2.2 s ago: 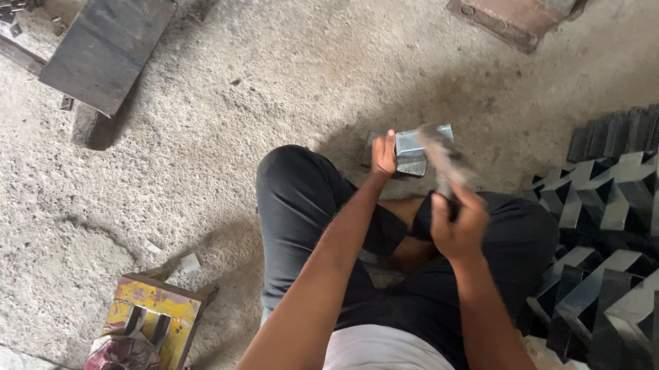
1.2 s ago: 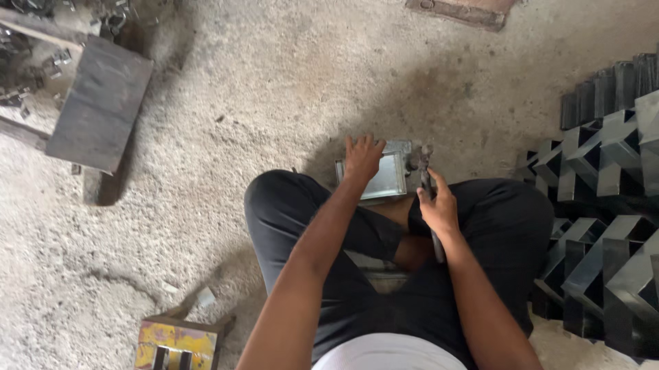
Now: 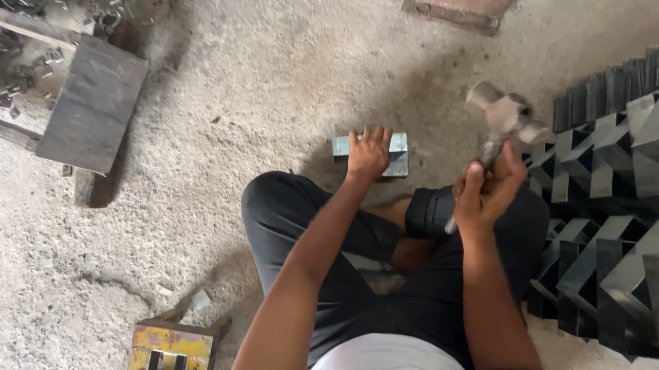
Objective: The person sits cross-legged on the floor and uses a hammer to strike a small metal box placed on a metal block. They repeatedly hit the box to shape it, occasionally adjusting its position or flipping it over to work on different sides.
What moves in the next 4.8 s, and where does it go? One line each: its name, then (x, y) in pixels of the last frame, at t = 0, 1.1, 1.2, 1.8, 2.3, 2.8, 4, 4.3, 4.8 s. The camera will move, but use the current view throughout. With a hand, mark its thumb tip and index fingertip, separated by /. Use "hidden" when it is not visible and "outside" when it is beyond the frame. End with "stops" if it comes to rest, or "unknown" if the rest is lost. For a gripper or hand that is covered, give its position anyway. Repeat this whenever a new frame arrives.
ball-peen hammer: (492, 149) (445, 177) (450, 163) (377, 165) (422, 170) (423, 189) (443, 194) (399, 187) (410, 175)
small sheet-metal box: (370, 146) (384, 140) (383, 145) (374, 147) (358, 166) (359, 169) (400, 151) (396, 145) (374, 130)
left hand: (383, 147)/(387, 134) (373, 155)/(369, 137) (371, 158)/(369, 146) (371, 159)/(369, 146) (381, 158)/(385, 140) (385, 158)/(378, 143) (377, 142)/(377, 144) (376, 142)/(383, 150) (364, 141)/(363, 146)
right hand: (473, 174)/(496, 152) (432, 184)/(449, 156) (437, 181)/(461, 148) (374, 175)/(379, 145) (412, 172)/(426, 145) (415, 190)/(423, 170) (432, 212)/(457, 186) (402, 200)/(409, 174) (407, 186)/(418, 162)

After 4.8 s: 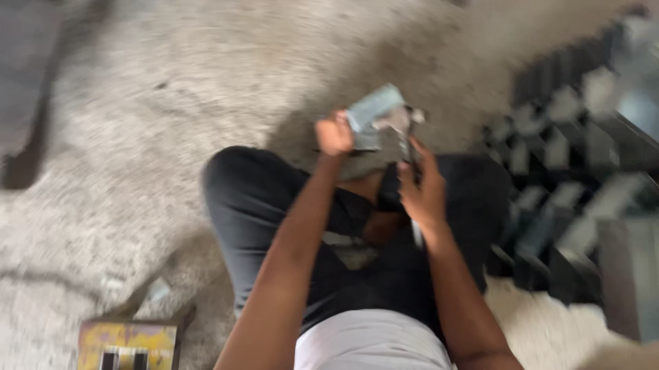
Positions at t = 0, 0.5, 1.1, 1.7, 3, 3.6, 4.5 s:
ball-peen hammer: (406, 156) (404, 165) (420, 146) (411, 160) (420, 155) (388, 174) (418, 158)
small sheet-metal box: (373, 109) (356, 125) (360, 139) (365, 143) (353, 133) (252, 19) (252, 19)
small sheet-metal box: hidden hidden hidden hidden hidden outside (347, 121)
left hand: (354, 118)/(352, 123) (380, 137)/(375, 133) (335, 139)/(334, 114) (344, 144)/(338, 112) (356, 129)/(357, 111) (478, 197)/(486, 165) (347, 143)/(360, 131)
right hand: (403, 168)/(414, 142) (395, 159)/(412, 148) (408, 152)/(429, 131) (402, 160)/(411, 140) (413, 160)/(425, 138) (378, 174)/(390, 156) (407, 153)/(417, 145)

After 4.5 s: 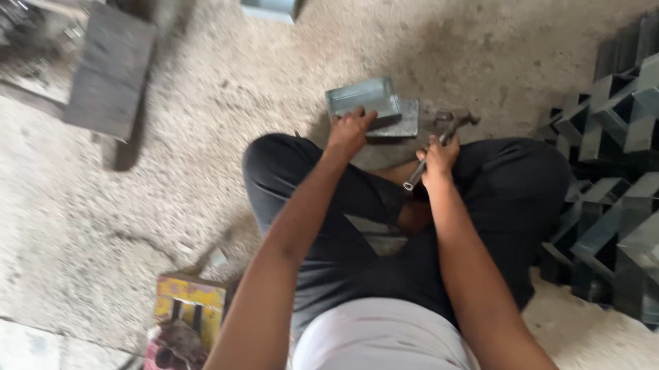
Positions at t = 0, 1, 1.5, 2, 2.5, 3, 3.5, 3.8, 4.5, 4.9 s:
ball-peen hammer: (443, 142) (416, 110) (436, 119) (440, 119) (408, 101) (389, 120) (397, 116) (437, 104) (435, 138) (468, 115)
small sheet-metal box: (362, 104) (371, 116) (373, 108) (373, 104) (420, 89) (418, 90) (416, 83) (386, 101) (377, 104) (380, 105)
left hand: (362, 126)/(375, 114) (376, 96)/(385, 87) (383, 100)/(387, 85) (384, 96)/(386, 87) (395, 114)/(389, 100) (393, 111)/(387, 96) (392, 112)/(385, 90) (390, 99)/(390, 82) (403, 132)/(392, 122) (398, 81)/(395, 85)
right hand: (430, 137)/(442, 128) (411, 123)/(420, 92) (427, 132)/(448, 104) (430, 132)/(448, 100) (400, 129)/(413, 90) (392, 135)/(394, 101) (397, 131)/(402, 100) (425, 127)/(444, 99) (428, 146)/(439, 120) (448, 130)/(474, 110)

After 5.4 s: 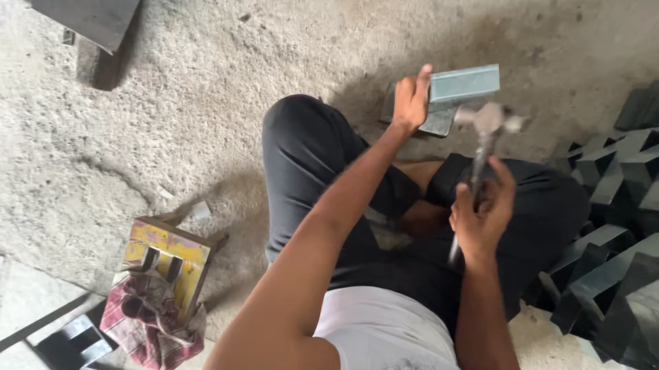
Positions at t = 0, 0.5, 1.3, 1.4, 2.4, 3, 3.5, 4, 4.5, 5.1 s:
ball-peen hammer: (480, 164) (463, 171) (486, 160) (485, 150) (460, 158) (551, 133) (472, 129) (484, 155) (445, 116) (462, 116)
small sheet-metal box: (462, 85) (437, 81) (384, 124) (386, 124) (397, 128) (406, 104) (403, 103) (404, 103) (456, 100) (456, 101)
left hand: (425, 80)/(425, 79) (402, 81)/(402, 86) (410, 111)/(422, 97) (409, 110)/(422, 96) (411, 105)/(422, 93) (426, 101)/(430, 91) (425, 99)/(427, 93) (417, 103)/(424, 85) (424, 109)/(422, 85) (422, 111)/(419, 85)
right hand: (458, 193)/(488, 167) (451, 185)/(472, 162) (472, 179)/(497, 158) (469, 169)/(492, 148) (453, 161)/(468, 145) (526, 152)/(553, 136) (472, 140)/(482, 128) (471, 164)/(490, 144) (440, 142)/(451, 116) (452, 136)/(466, 110)

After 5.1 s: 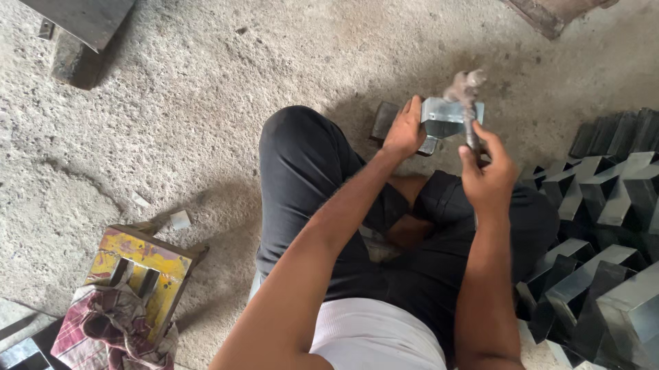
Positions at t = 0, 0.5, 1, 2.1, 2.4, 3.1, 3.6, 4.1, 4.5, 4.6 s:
ball-peen hammer: (471, 125) (454, 172) (461, 165) (479, 163) (500, 170) (470, 162) (451, 162) (455, 161) (436, 160) (436, 144)
small sheet-metal box: (452, 116) (409, 120) (387, 105) (446, 102) (442, 105) (437, 112) (400, 118) (417, 85) (442, 92) (442, 89)
left hand: (420, 122)/(419, 98) (393, 123)/(375, 97) (405, 128)/(403, 108) (415, 95)/(418, 103) (411, 101)/(411, 112) (436, 120)/(429, 111) (376, 112)/(357, 98) (426, 93)/(440, 60) (468, 81)/(458, 79) (469, 78)/(457, 82)
right hand: (460, 143)/(474, 120) (444, 175)/(457, 160) (449, 172)/(467, 154) (460, 183)/(489, 160) (469, 181)/(497, 168) (455, 181)/(476, 167) (444, 170)/(463, 152) (442, 171)/(466, 154) (437, 157)/(425, 169) (436, 144)/(425, 157)

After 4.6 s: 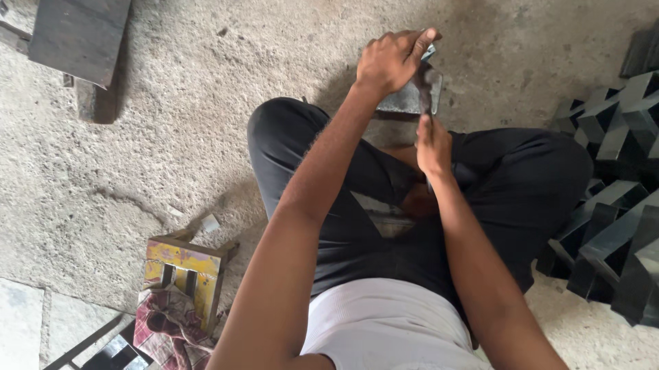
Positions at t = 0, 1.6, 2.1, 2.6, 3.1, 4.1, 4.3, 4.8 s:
ball-peen hammer: (426, 113) (392, 148) (394, 131) (402, 142) (423, 134) (473, 99) (454, 107) (456, 108)
small sheet-metal box: (412, 54) (321, 68) outside stops
small sheet-metal box: hidden hidden outside outside (514, 41) (398, 109) (401, 112) (411, 104)
left hand: (431, 38)/(428, 41) (301, 53)/(297, 60) (530, 191)/(555, 156) outside (452, 96)/(470, 82) (399, 85)/(421, 78) (406, 85)/(423, 78) (406, 86)/(426, 78)
right hand: (424, 114)/(420, 129) (382, 144)/(383, 157) (383, 134)/(389, 128) (393, 140)/(399, 134) (419, 122)/(422, 124) (463, 124)/(480, 93) (457, 126)/(459, 94) (461, 132)/(464, 101)

